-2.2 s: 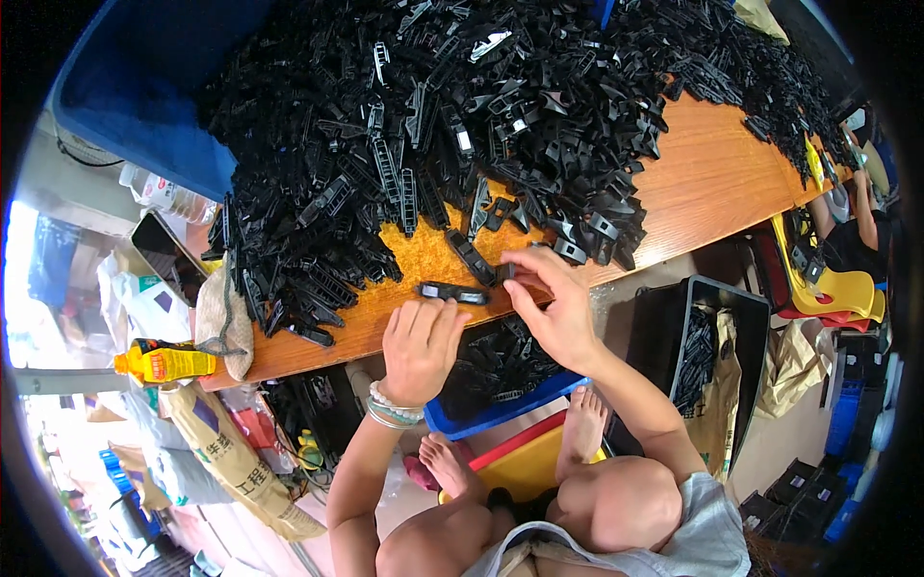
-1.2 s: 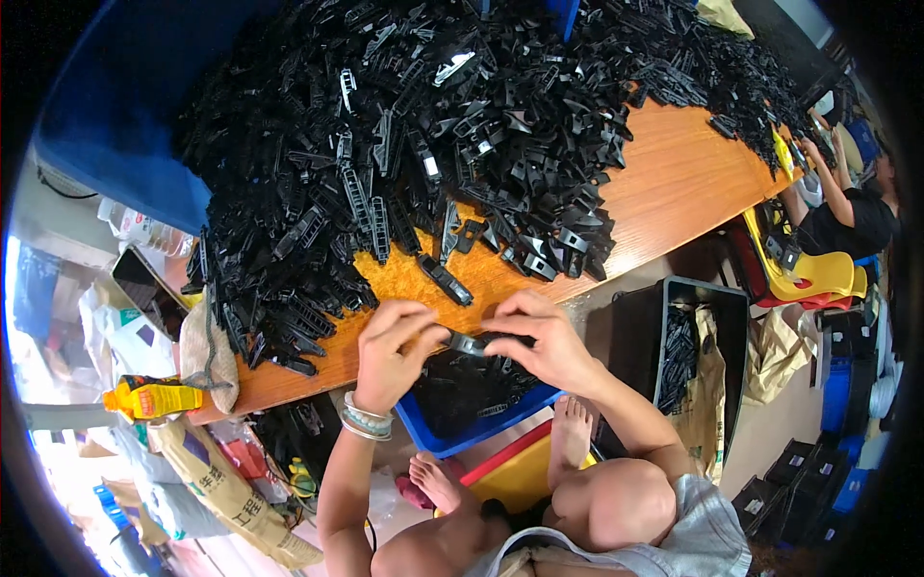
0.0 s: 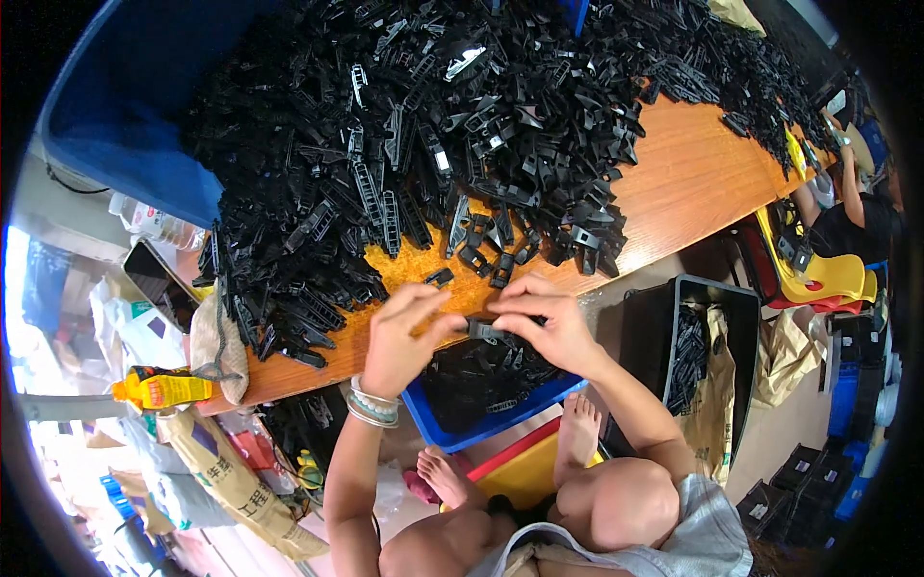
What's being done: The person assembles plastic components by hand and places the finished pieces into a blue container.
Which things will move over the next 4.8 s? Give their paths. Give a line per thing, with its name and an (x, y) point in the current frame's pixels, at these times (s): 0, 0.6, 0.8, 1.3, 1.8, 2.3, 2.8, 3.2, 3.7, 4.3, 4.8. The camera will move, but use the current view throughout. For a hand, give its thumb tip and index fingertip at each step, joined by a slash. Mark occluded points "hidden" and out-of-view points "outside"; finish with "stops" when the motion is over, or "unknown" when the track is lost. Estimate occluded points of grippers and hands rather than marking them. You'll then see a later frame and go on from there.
long black plastic clip body: (437, 278) (437, 283) (447, 310) (458, 322) (455, 326) hidden hidden hidden hidden hidden hidden
small black plastic clip lever: hidden (517, 278) (510, 282) (482, 319) (463, 326) hidden hidden hidden hidden hidden hidden
long black plastic clip body: (458, 224) (458, 224) (458, 224) (458, 224) (458, 224) (455, 216) (447, 321) (443, 318) (461, 315) hidden hidden
small black plastic clip lever: hidden hidden hidden hidden hidden (497, 274) (509, 265) (474, 298) (484, 312) hidden hidden
small black plastic clip lever: (474, 261) (474, 261) (474, 261) (474, 261) (474, 261) (474, 261) (474, 261) (474, 261) (474, 261) (472, 256) (492, 298)
left hand: (442, 309)/(444, 291) (454, 302)/(448, 285) (473, 331)/(464, 312) (438, 335)/(431, 318) (444, 337)/(438, 324) (447, 247)/(446, 228) (428, 329)/(425, 315) (440, 327)/(430, 310) (443, 328)/(436, 310) (447, 243)/(426, 218) (426, 303)/(429, 280)
right hand: (492, 320)/(491, 306) (520, 284)/(512, 262) (528, 281)/(510, 270) (491, 333)/(477, 304) (477, 340)/(464, 317) (515, 278)/(514, 269) (511, 278)/(514, 264) (496, 283)/(474, 279) (502, 318)/(493, 295) (471, 278)/(474, 260) (494, 310)/(494, 282)

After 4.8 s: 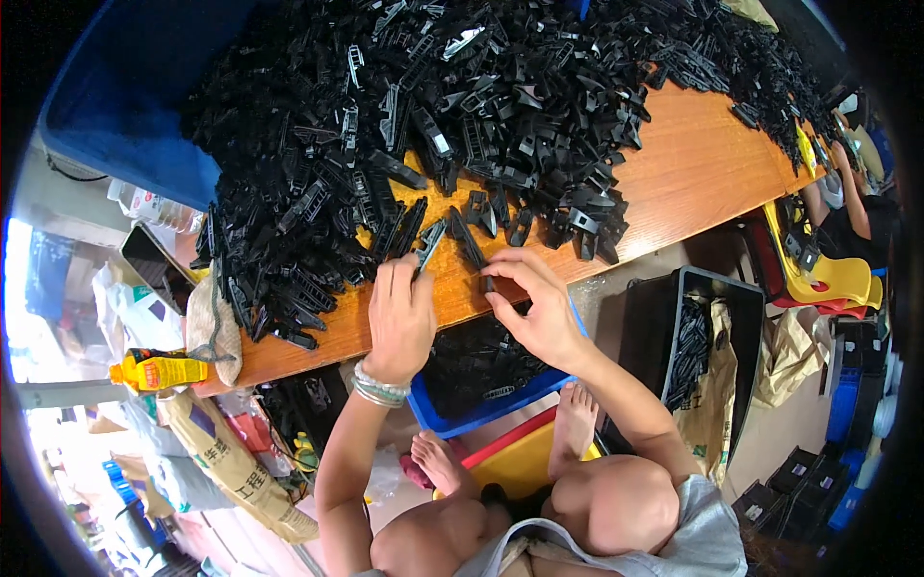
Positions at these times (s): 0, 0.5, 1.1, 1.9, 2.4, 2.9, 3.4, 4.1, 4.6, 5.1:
long black plastic clip body: (429, 245) (448, 284) (461, 301) hidden hidden hidden hidden hidden hidden hidden
small black plastic clip lever: (487, 284) (508, 274) (472, 299) hidden hidden hidden hidden hidden hidden hidden
long black plastic clip body: (465, 238) (465, 238) (465, 238) (448, 270) (469, 295) (471, 296) hidden hidden hidden hidden
small black plastic clip lever: (520, 226) (520, 226) (520, 226) (492, 260) (502, 279) (488, 298) hidden hidden hidden hidden
long black plastic clip body: (409, 228) (409, 228) (409, 228) (409, 228) (409, 228) (409, 228) (417, 232) (437, 296) (455, 294) (456, 298)
small black plastic clip lever: hidden hidden hidden hidden hidden hidden (475, 205) (464, 227) (485, 286) (470, 297)
left hand: (421, 287)/(424, 264) (436, 308)/(431, 292) (445, 314)/(442, 296) (453, 305)/(446, 289) (458, 302)/(455, 279) (466, 311)/(464, 291) (424, 269)/(418, 246) (425, 293)/(436, 266) (435, 306)/(431, 286) (444, 310)/(442, 293)
right hand: (489, 296)/(490, 267) (519, 288)/(520, 268) (485, 313)/(480, 293) (499, 276)/(498, 251) (515, 294)/(515, 268) (504, 312)/(499, 288) (496, 239)/(490, 210) (477, 244)/(476, 228) (497, 297)/(494, 272) (479, 313)/(474, 291)

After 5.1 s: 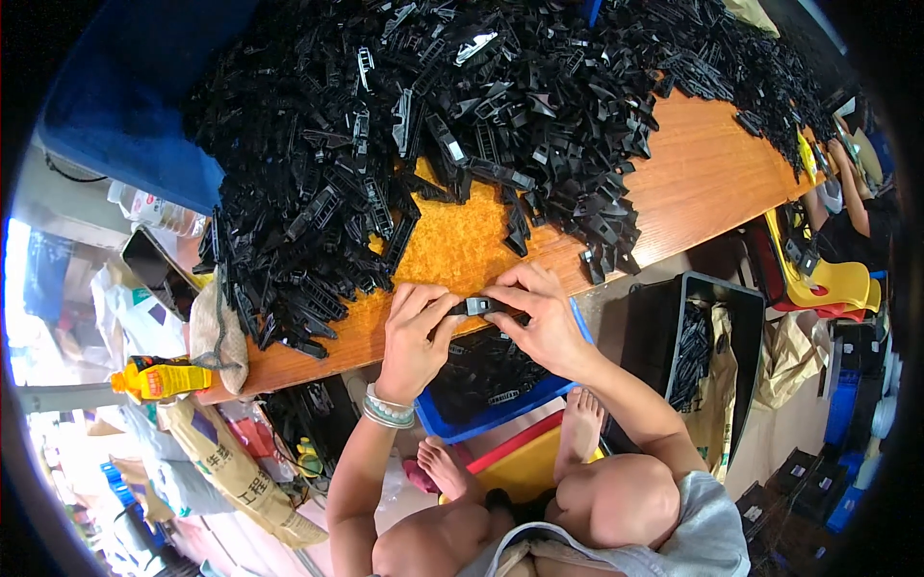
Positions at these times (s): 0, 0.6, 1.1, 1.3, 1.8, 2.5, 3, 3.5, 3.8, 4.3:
long black plastic clip body: (397, 245) (397, 245) (397, 245) (397, 245) (432, 238) (476, 298) (482, 300) hidden hidden hidden
small black plastic clip lever: (515, 241) (515, 241) (515, 241) (515, 241) (520, 241) (524, 268) (500, 295) hidden hidden hidden
long black plastic clip body: hidden hidden hidden hidden hidden (413, 214) (413, 214) (401, 206) (458, 285) (474, 300)
small black plastic clip lever: hidden hidden hidden hidden hidden hidden hidden hidden (536, 206) (499, 293)
left hand: (456, 317)/(454, 300) (465, 321)/(461, 305) (470, 320)/(466, 301) (472, 327)/(460, 301) (422, 262)/(420, 250) (460, 312)/(452, 297) (461, 316)/(458, 299) (426, 254)/(431, 227) (439, 292)/(444, 267) (447, 314)/(443, 297)
right hand: (491, 320)/(486, 299) (496, 316)/(493, 297) (500, 317)/(494, 298) (499, 322)/(498, 303) (520, 259)/(515, 236) (538, 260)/(518, 247) (510, 308)/(499, 288) (528, 225)/(533, 214) (523, 228)/(528, 218) (506, 306)/(498, 278)

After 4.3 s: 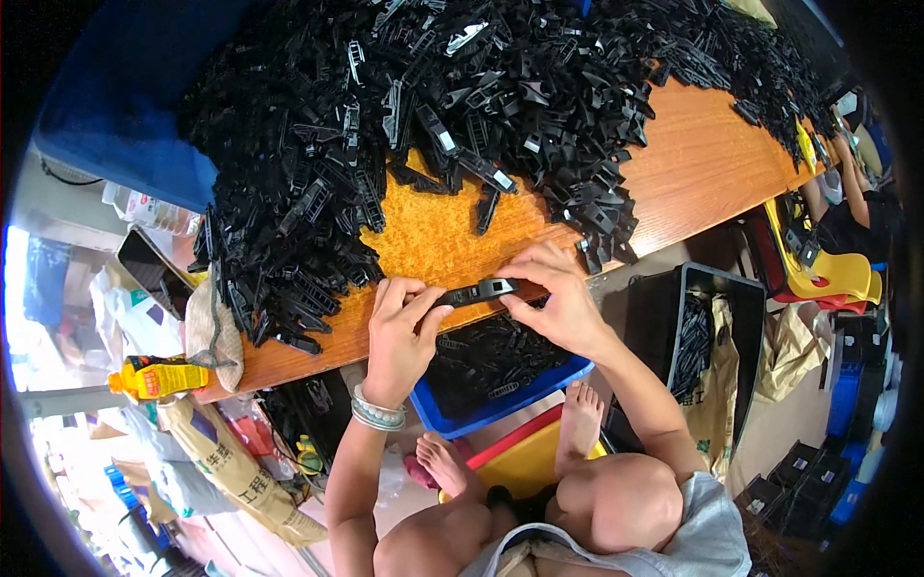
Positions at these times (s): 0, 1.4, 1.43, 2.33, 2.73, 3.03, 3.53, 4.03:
long black plastic clip body: (487, 209) (490, 274) (489, 274) (482, 347) hidden hidden hidden hidden
long black plastic clip body: hidden (480, 208) (480, 208) (480, 208) (502, 258) (475, 267) (474, 287) (472, 289)
small black plastic clip lever: hidden hidden hidden hidden (606, 259) (537, 252) (512, 266) (496, 289)
small black plastic clip lever: hidden hidden hidden hidden (564, 253) (470, 233) stops
left hand: (443, 309)/(439, 291) (464, 287)/(456, 280) (463, 287)/(456, 281) (466, 282)/(452, 251) (484, 264)/(501, 243) (467, 278)/(470, 255) (448, 298)/(445, 279) (448, 302)/(445, 282)
right hand: (503, 300)/(494, 272) (520, 280)/(509, 252) (516, 288)/(505, 260) (520, 335)/(487, 310) (604, 272)/(615, 251) (548, 263)/(552, 242) (522, 270)/(515, 246) (510, 297)/(501, 273)

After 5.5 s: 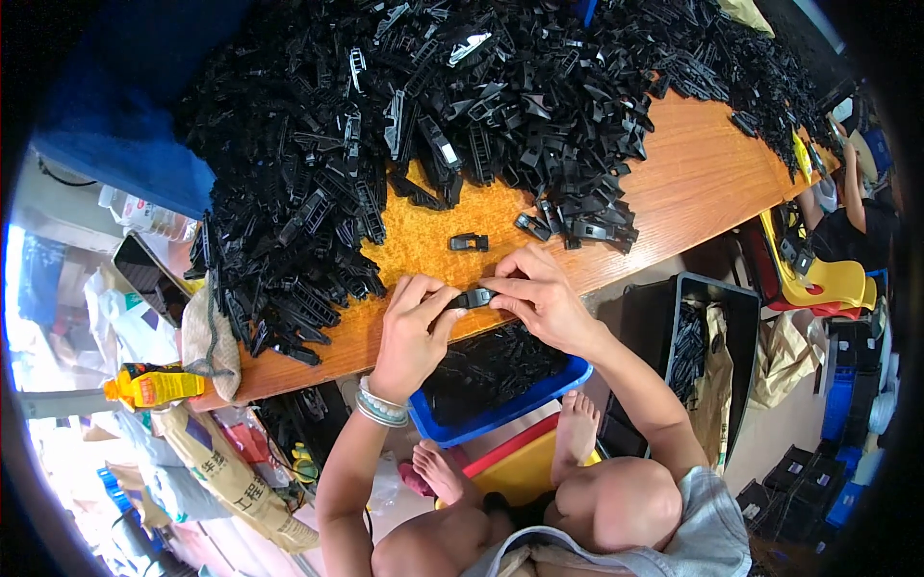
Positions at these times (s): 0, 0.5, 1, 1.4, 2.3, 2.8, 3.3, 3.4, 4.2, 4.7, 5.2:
long black plastic clip body: (414, 190) (437, 215) (464, 305) (472, 308) hidden hidden hidden hidden hidden hidden hidden
small black plastic clip lever: (468, 242) (497, 248) (489, 299) (484, 305) hidden hidden hidden hidden hidden hidden hidden
long black plastic clip body: hidden hidden (411, 195) (411, 195) (463, 262) (467, 288) (502, 375) hidden hidden hidden hidden
small black plastic clip lever: (533, 226) (533, 226) (533, 226) (533, 226) (533, 247) (492, 281) hidden hidden hidden hidden hidden
left hand: (456, 311)/(454, 290) (428, 232)/(431, 211) (450, 318)/(444, 295) (457, 322)/(450, 299) (451, 310)/(455, 285) (444, 304)/(438, 287) (473, 342)/(446, 291) (484, 345)/(452, 292) (481, 322)/(465, 278) (445, 302)/(453, 263) (483, 323)/(482, 300)
right hand: (495, 312)/(488, 291) (492, 266)/(494, 236) (506, 308)/(497, 282) (504, 313)/(491, 293) (548, 241)/(527, 230) (504, 290)/(491, 267) (505, 295)/(481, 276) (495, 216)/(474, 196) (387, 108)/(410, 96) (451, 163)/(449, 153) (518, 243)/(514, 225)

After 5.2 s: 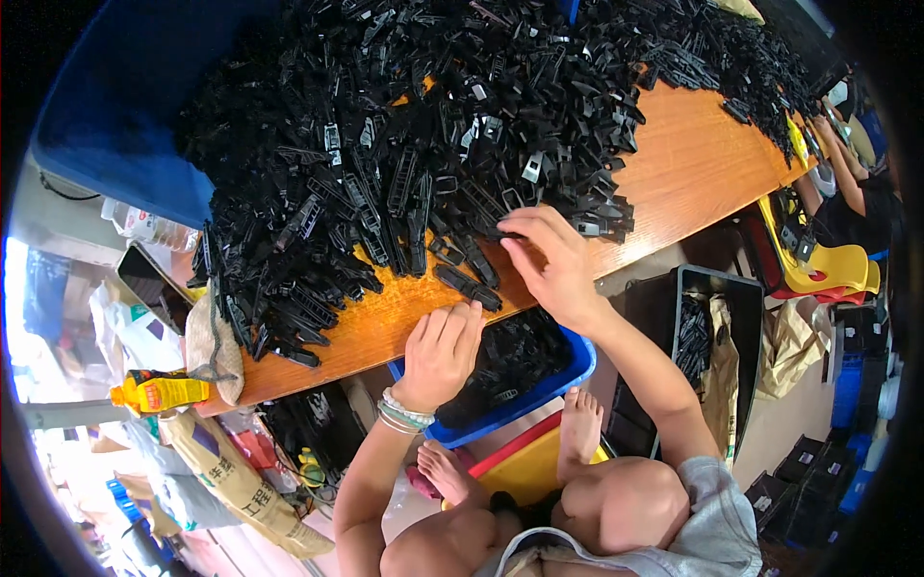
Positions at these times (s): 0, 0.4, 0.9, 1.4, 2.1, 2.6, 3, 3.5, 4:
long black plastic clip body: (465, 286) (464, 301) (504, 297) (489, 326) hidden hidden hidden hidden hidden
small black plastic clip lever: (511, 234) (528, 272) (525, 303) hidden hidden hidden hidden hidden hidden
long black plastic clip body: (476, 260) (476, 260) (476, 260) (476, 260) (475, 306) (462, 327) hidden hidden hidden
small black plastic clip lever: hidden hidden hidden hidden (498, 300) (472, 325) hidden hidden hidden
long black plastic clip body: hidden hidden hidden hidden (416, 246) (416, 246) (426, 249) (488, 290) (471, 281)
small black plastic clip lever: hidden (441, 253) (441, 253) (441, 253) (441, 253) (441, 253) (455, 257) (509, 295) (482, 282)
left hand: (478, 322)/(475, 299) (463, 326)/(463, 295) (480, 302)/(473, 283) (468, 298)/(473, 274) (455, 326)/(448, 307) (464, 332)/(451, 305) (436, 274)/(422, 273) (474, 296)/(468, 274) (449, 294)/(455, 275)
right hand: (507, 241)/(502, 223) (531, 282)/(517, 260) (529, 322)/(532, 295) (558, 287)/(560, 266) (509, 311)/(507, 286) (484, 332)/(479, 308) (467, 270)/(468, 255) (508, 301)/(507, 279) (493, 299)/(495, 276)

